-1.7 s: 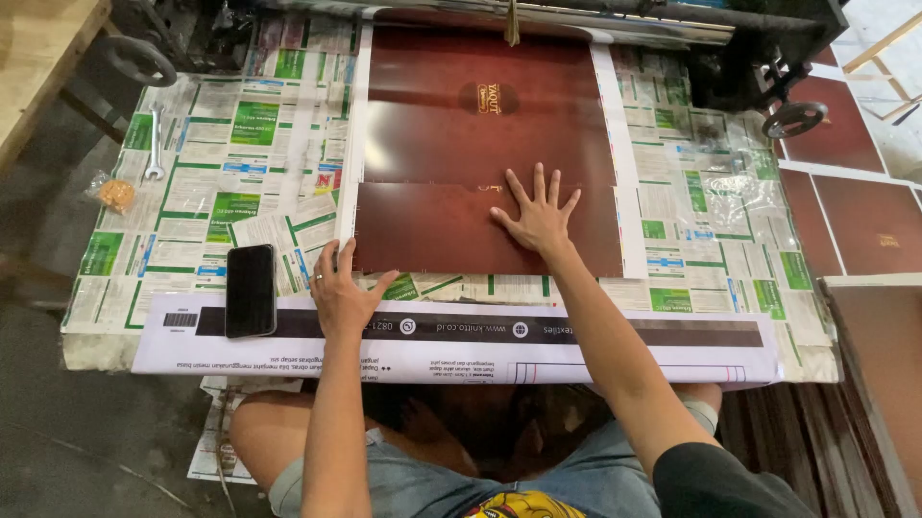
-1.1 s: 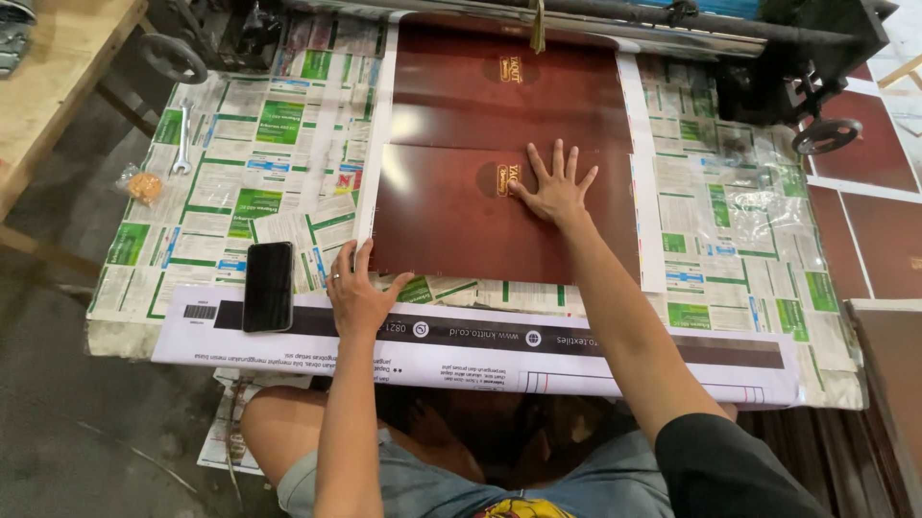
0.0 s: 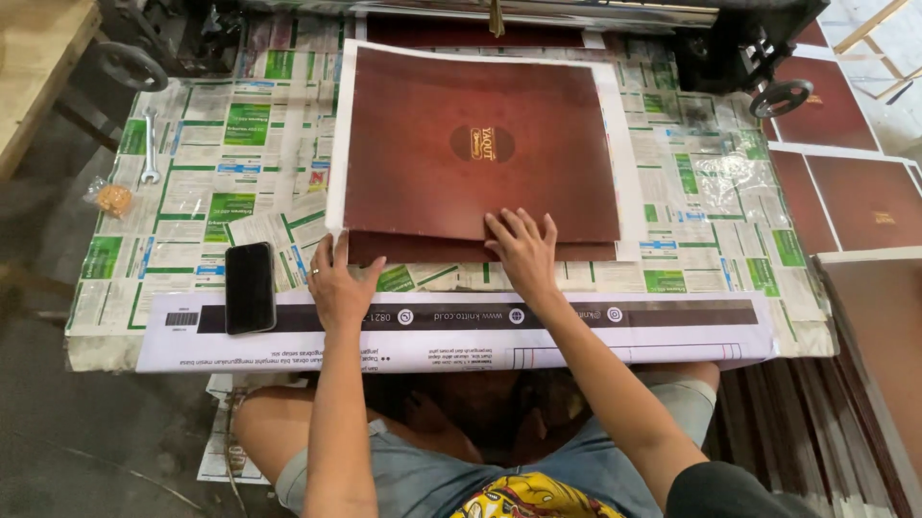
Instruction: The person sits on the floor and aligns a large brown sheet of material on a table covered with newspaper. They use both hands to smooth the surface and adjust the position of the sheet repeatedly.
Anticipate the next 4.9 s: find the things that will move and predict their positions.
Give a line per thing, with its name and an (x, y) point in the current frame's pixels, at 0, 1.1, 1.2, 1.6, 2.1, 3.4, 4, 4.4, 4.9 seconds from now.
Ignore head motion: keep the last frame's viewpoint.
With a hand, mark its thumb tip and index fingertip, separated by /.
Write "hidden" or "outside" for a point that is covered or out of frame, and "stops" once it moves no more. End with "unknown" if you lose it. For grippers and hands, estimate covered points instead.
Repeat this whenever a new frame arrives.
brown printed sheet with gold logo: (481, 145) (478, 98) (476, 92) (471, 73) (474, 58) hidden hidden hidden hidden
brown printed sheet with gold logo: (475, 252) (475, 252) (475, 252) (475, 252) (475, 252) (481, 124) (475, 91) (468, 73) (480, 66)
right hand: (487, 242)/(490, 214) (485, 212)/(504, 172) (485, 206)/(503, 165) (480, 180)/(499, 140) (472, 255)/(484, 204) (491, 235)/(509, 195) (488, 196)/(508, 157) (483, 172)/(502, 135) (471, 275)/(479, 221)

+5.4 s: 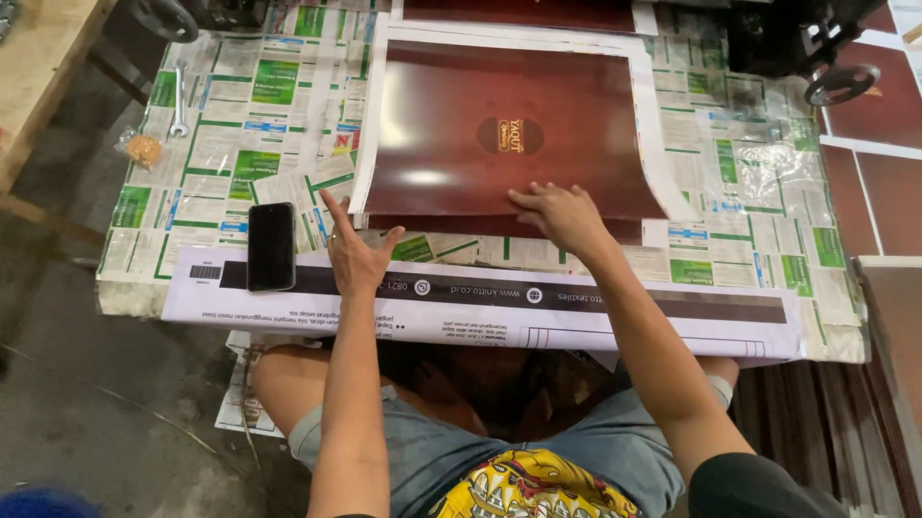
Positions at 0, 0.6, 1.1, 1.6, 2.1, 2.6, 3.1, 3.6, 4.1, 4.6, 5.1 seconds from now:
brown printed sheet with gold logo: (509, 135) (507, 114) (509, 61) (506, 40) (508, 19) (508, 19) hidden hidden hidden hidden hidden
brown printed sheet with gold logo: (497, 227) (497, 227) (497, 227) (497, 227) (497, 227) (496, 139) (488, 111) (501, 84) (505, 44) (499, 19) (514, 12)
left hand: (403, 225)/(323, 193) (402, 227)/(360, 205) (403, 230)/(361, 206) (409, 233)/(360, 206) (406, 232)/(346, 198) (401, 223)/(336, 193) (399, 227)/(360, 201) (399, 229)/(360, 204) (401, 232)/(361, 206) (406, 236)/(359, 205) (406, 228)/(346, 194)
right hand: (518, 220)/(512, 192) (511, 244)/(531, 199) (511, 180)/(533, 137) (507, 152)/(531, 111) (488, 191)/(508, 140) (501, 229)/(497, 192) (505, 218)/(509, 186) (509, 213)/(528, 170) (506, 170)/(526, 128) (503, 141)/(524, 99) (488, 248)/(497, 195)

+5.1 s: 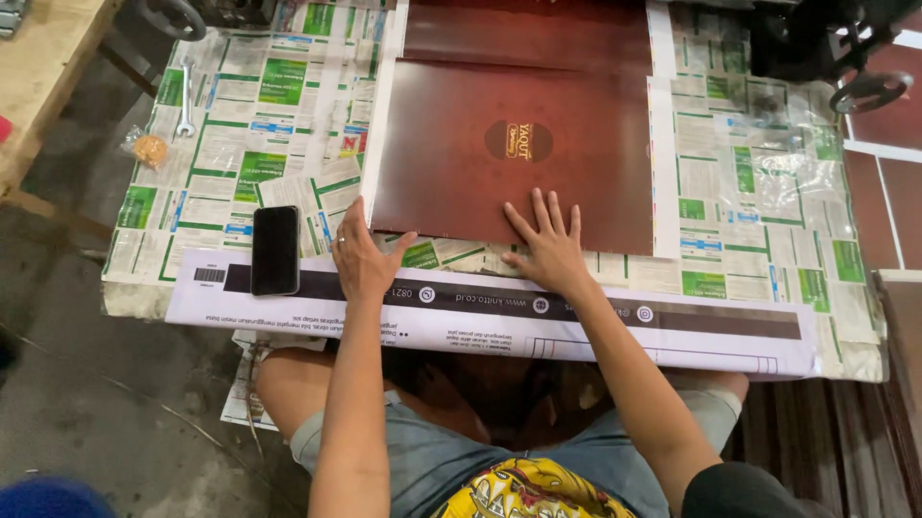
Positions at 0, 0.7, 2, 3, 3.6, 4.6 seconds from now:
brown printed sheet with gold logo: (517, 144) (525, 130) (528, 43) (547, 36) hidden hidden
brown printed sheet with gold logo: hidden hidden (524, 176) (526, 142) (533, 122) (537, 47)
left hand: (416, 234)/(356, 197) (406, 227)/(368, 206) (407, 230)/(373, 213) (414, 228)/(355, 196) (415, 236)/(372, 208) (414, 237)/(373, 210)
right hand: (499, 256)/(511, 202) (528, 235)/(527, 209) (527, 157)/(550, 116) (518, 246)/(518, 198) (527, 232)/(533, 196) (530, 164)/(555, 123)

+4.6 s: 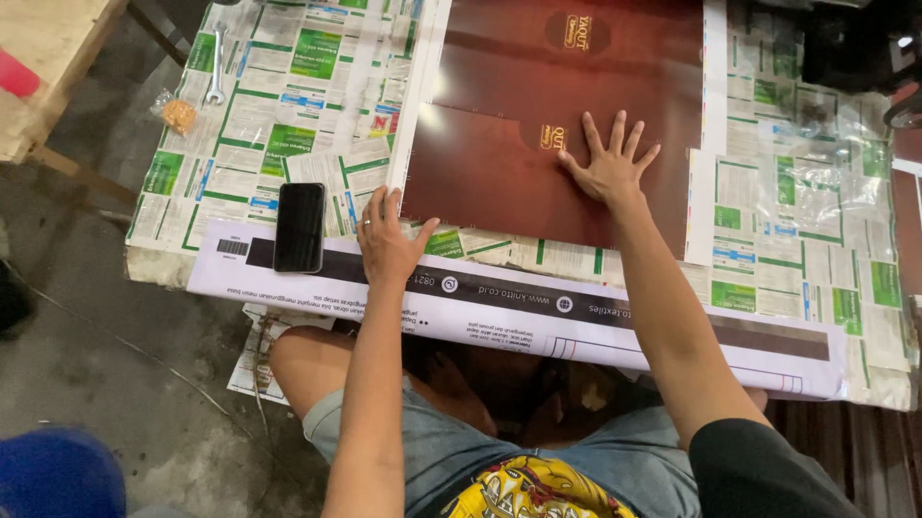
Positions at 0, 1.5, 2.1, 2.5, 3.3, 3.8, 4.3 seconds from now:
brown printed sheet with gold logo: (549, 173) (567, 122) (568, 109) (577, 57) outside stops
brown printed sheet with gold logo: hidden (547, 212) (547, 212) (547, 212) (547, 212) (547, 212) (585, 113)
left hand: (437, 222)/(397, 192) (437, 211)/(365, 171) (435, 219)/(395, 187) stops
right hand: (559, 156)/(588, 115) (575, 192)/(569, 174) (547, 239)/(573, 198) (553, 182)/(580, 142) (543, 158)/(575, 113) (539, 240)/(546, 190) (573, 199)/(572, 174)

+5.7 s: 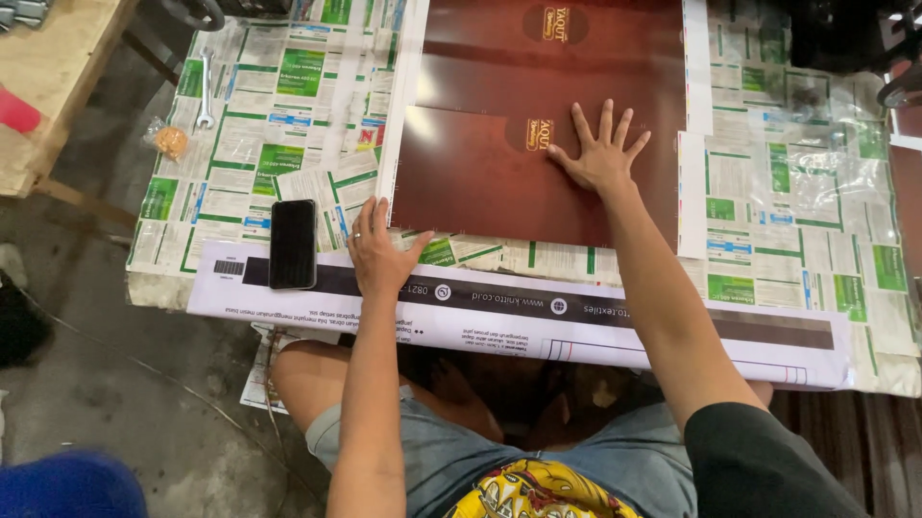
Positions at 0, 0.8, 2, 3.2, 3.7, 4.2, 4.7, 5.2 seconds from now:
brown printed sheet with gold logo: (555, 29) (561, 7) hidden hidden hidden hidden hidden hidden
brown printed sheet with gold logo: (537, 165) (537, 165) (555, 79) outside stops
brown printed sheet with gold logo: hidden hidden (544, 137) (544, 137) (544, 137) (547, 131) (551, 115) (563, 65)
left hand: (431, 235)/(384, 202) (432, 227)/(382, 193) (430, 227)/(386, 195) (429, 226)/(387, 197) (431, 227)/(389, 198) (435, 228)/(363, 187) (431, 228)/(388, 198) (435, 228)/(395, 202)
right hand: (547, 151)/(578, 106) (540, 245)/(545, 194) (540, 213)/(566, 168) (524, 258)/(539, 195) (568, 224)/(592, 148) (574, 236)/(558, 200) (553, 237)/(558, 203) (552, 197)/(572, 149)

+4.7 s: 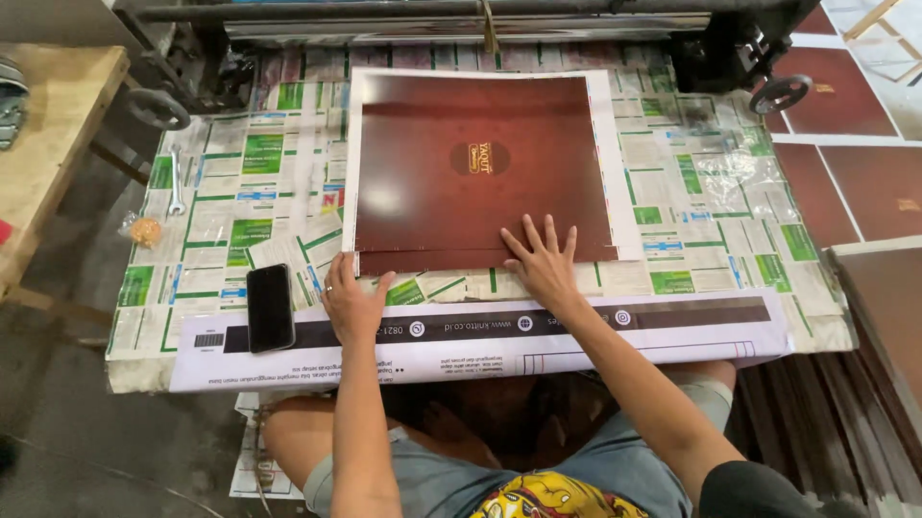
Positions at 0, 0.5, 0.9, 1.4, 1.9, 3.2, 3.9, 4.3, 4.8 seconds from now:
brown printed sheet with gold logo: (480, 160) (483, 119) (482, 91) (480, 66) (480, 66) (480, 66) (480, 66) (480, 66) hidden
brown printed sheet with gold logo: (475, 259) (475, 259) (475, 259) (475, 259) (495, 173) (477, 109) (472, 70) (477, 64) (477, 64)
brown printed sheet with gold logo: hidden hidden hidden hidden (483, 241) (483, 241) (483, 241) (483, 241) (479, 174)
left hand: (392, 275)/(349, 254) (396, 274)/(355, 256) (394, 273)/(355, 255) (391, 270)/(352, 255) (382, 263)/(319, 244) (383, 273)/(351, 255) (379, 274)/(346, 256) (380, 270)/(349, 254) (368, 267)/(320, 249)
right hand: (505, 265)/(503, 234) (498, 230)/(508, 187) (497, 199)/(507, 157) (483, 225)/(496, 180) (510, 263)/(501, 228) (494, 219)/(508, 178) (486, 179)/(505, 140) (492, 275)/(502, 212) (509, 252)/(503, 223)

